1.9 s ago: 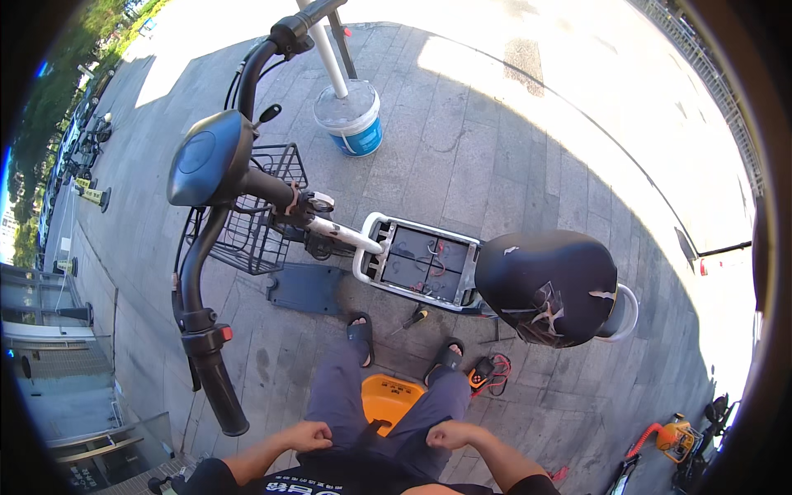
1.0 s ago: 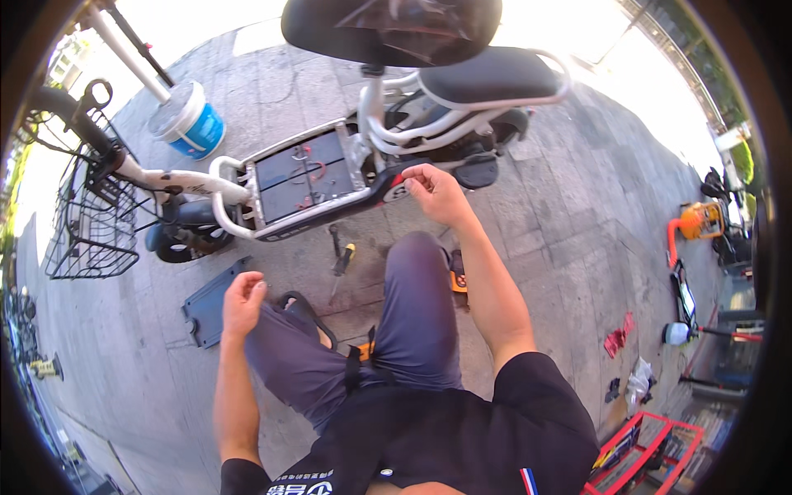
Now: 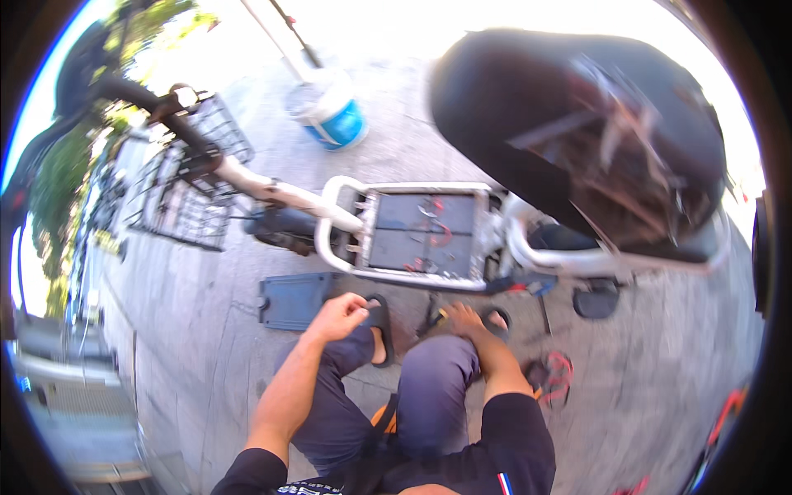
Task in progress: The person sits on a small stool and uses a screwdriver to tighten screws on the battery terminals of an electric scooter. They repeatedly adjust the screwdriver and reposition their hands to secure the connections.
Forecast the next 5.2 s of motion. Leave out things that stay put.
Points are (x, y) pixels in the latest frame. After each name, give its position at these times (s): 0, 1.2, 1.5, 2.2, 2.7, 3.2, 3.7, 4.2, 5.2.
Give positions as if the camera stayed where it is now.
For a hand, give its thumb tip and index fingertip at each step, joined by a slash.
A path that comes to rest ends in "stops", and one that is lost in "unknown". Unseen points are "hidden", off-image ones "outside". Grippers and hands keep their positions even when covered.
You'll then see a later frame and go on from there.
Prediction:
yellow and black screwdriver: (438, 318) (422, 233) (406, 206) (397, 196) (379, 195) stops
left hand: (364, 313)/(364, 306) (382, 261)/(380, 253) (367, 272)/(367, 261) (364, 269)/(364, 258) (359, 272)/(360, 260) stops
right hand: (452, 326)/(444, 309) (469, 222)/(478, 192) (444, 199)/(450, 175) (435, 199)/(440, 177) (412, 192)/(420, 177) (421, 193)/(418, 174) (419, 193)/(416, 178) stops

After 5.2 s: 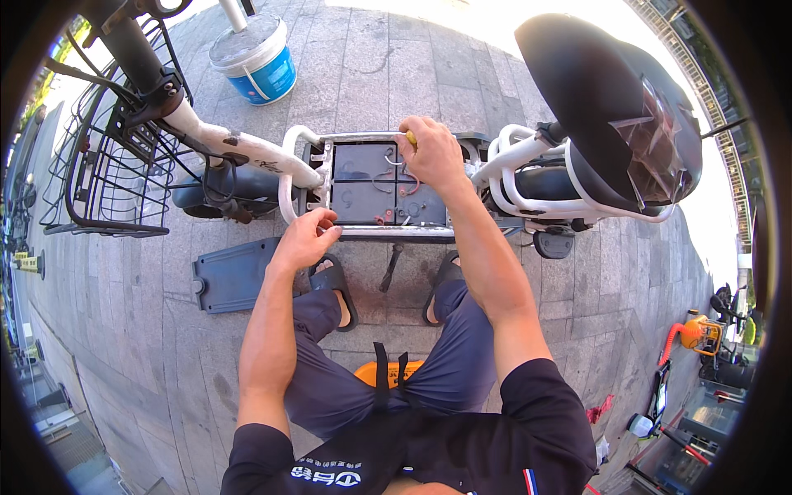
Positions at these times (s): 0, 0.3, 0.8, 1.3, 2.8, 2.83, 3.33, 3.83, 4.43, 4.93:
yellow and black screwdriver: (410, 140) (409, 139) (406, 140) (408, 140) (413, 142) (416, 140) (453, 135) (467, 144) (478, 156) (481, 187)
short red jumper wire: (413, 188) (413, 188) (413, 188) (413, 188) hidden hidden (408, 188) (406, 188) (400, 277) (394, 290)
left hand: (338, 231)/(332, 217) (336, 231)/(333, 218) (337, 232)/(333, 219) (370, 202)/(368, 192) (405, 170)/(395, 169) (403, 171)/(394, 170) (397, 174)/(395, 171) (400, 182)/(405, 177) (389, 264)/(392, 262) (384, 308)/(380, 307)
right hand: (402, 143)/(403, 129) (400, 144)/(402, 127) (397, 144)/(399, 124) (403, 145)/(404, 129) (413, 145)/(407, 132) (417, 145)/(411, 131) (450, 131)/(452, 121) (463, 140)/(467, 131) (480, 143)/(484, 135) (488, 178)/(492, 165)

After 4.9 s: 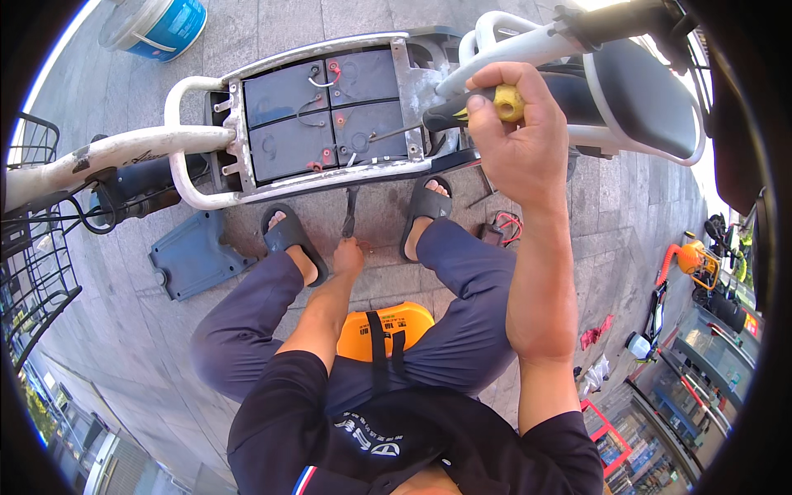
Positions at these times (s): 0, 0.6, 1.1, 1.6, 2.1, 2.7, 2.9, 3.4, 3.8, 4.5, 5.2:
yellow and black screwdriver: (460, 114) (338, 58) (330, 63) (327, 71) (306, 93) (300, 84) (310, 80) (383, 57) (392, 51) (355, 144) hidden
left hand: (359, 247)/(355, 246) (338, 259)/(339, 243) (305, 242)/(301, 216) (299, 236)/(294, 209) (283, 215)/(280, 189) (317, 130)/(317, 115) (327, 124)/(326, 120) (325, 122)/(319, 118) (325, 122)/(317, 117) (319, 126)/(319, 121) (326, 122)/(314, 119)
right hand: (472, 99)/(477, 77) (326, 54)/(331, 33) (317, 61)/(322, 43) (315, 71)/(320, 52) (295, 93)/(293, 79) (300, 87)/(288, 72) (315, 87)/(297, 70) (384, 46)/(382, 28) (397, 32)/(399, 16) (373, 136)/(369, 128) (345, 122)/(350, 120)

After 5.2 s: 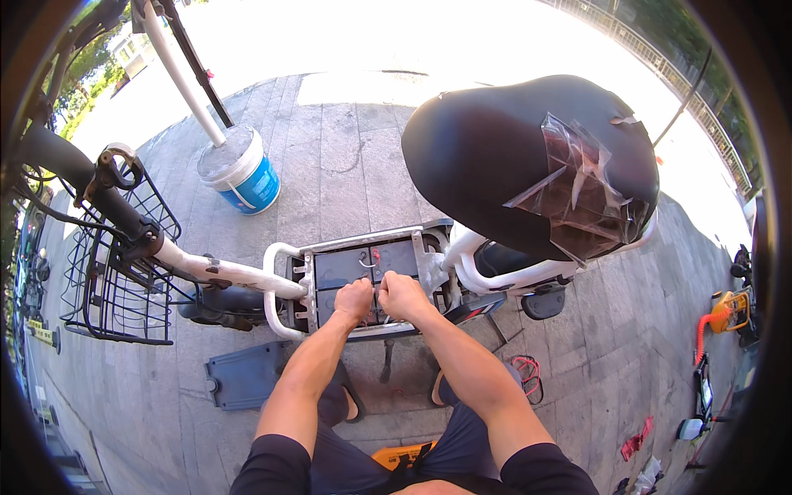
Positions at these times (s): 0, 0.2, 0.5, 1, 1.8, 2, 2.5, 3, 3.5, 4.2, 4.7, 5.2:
yellow and black screwdriver: hidden hidden hidden hidden hidden hidden (385, 237) hidden hidden hidden (363, 248) (355, 248)
left hand: (372, 292)/(363, 289) (371, 292)/(364, 288) (366, 294)/(362, 290) (368, 296)/(364, 291) (352, 305)/(359, 305) (354, 340)/(361, 345) (382, 399)/(385, 402) (395, 396)/(396, 403) (368, 324)/(368, 327) (360, 286)/(360, 280) (369, 267)/(372, 252) (373, 259)/(368, 252)
right hand: (384, 291)/(387, 290) (384, 291)/(388, 289) (384, 289)/(387, 287) (382, 290)/(386, 288) (364, 319)/(365, 314) (354, 320)/(352, 315) (375, 225)/(369, 220) (367, 231)/(362, 228) (364, 232)/(359, 229) (362, 235)/(356, 229) (352, 245)/(354, 227) (346, 249)/(349, 231)

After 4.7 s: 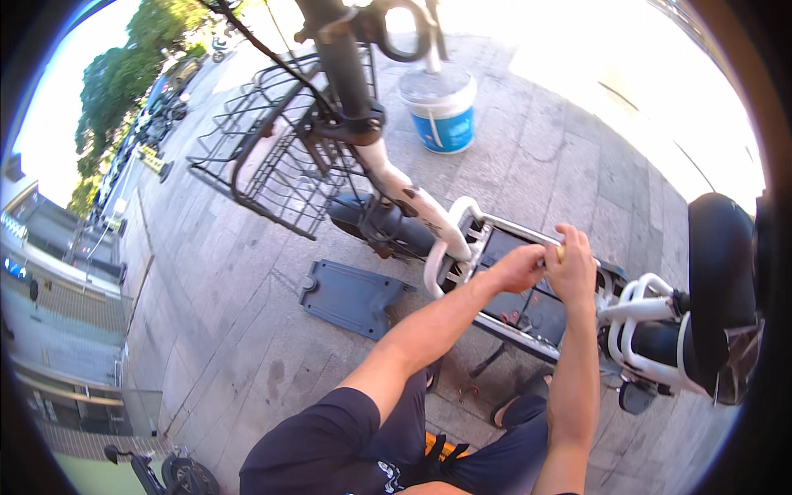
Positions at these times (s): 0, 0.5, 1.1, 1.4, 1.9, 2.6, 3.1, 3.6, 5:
yellow and black screwdriver: (557, 254) (551, 250) (539, 247) (537, 251) (526, 249) (524, 248) (526, 245) (499, 229) (498, 224)
left hand: (545, 272)/(554, 260) (554, 268)/(553, 258) (540, 263)/(537, 248) (539, 262)/(536, 246) (542, 263)/(539, 248) (542, 260)/(534, 242) (544, 254)/(526, 242) (521, 231)/(504, 223) (507, 215)/(498, 213)
right hand: (550, 246)/(559, 229) (543, 246)/(553, 230) (537, 256)/(540, 235) (532, 258)/(538, 236) (542, 254)/(547, 236) (530, 282)/(533, 277) (522, 281)/(528, 281) (524, 280)/(529, 280) (536, 304)/(535, 301)

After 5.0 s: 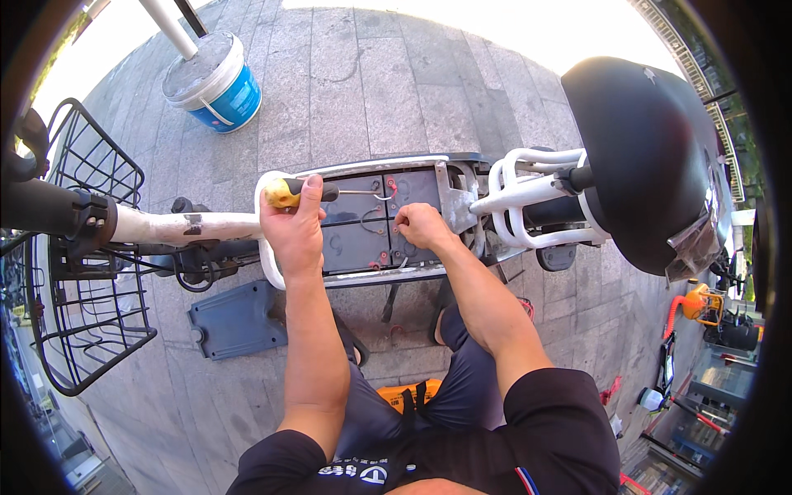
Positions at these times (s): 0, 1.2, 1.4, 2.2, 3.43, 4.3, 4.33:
yellow and black screwdriver: (309, 192) (304, 196) (303, 197) (296, 199) (409, 154) stops
right hand: (403, 226)/(400, 224) (399, 231)/(399, 228) (394, 229)/(399, 223) (366, 301)/(367, 299) (395, 143)/(412, 133) (400, 157)/(398, 141) (400, 157)/(398, 142)

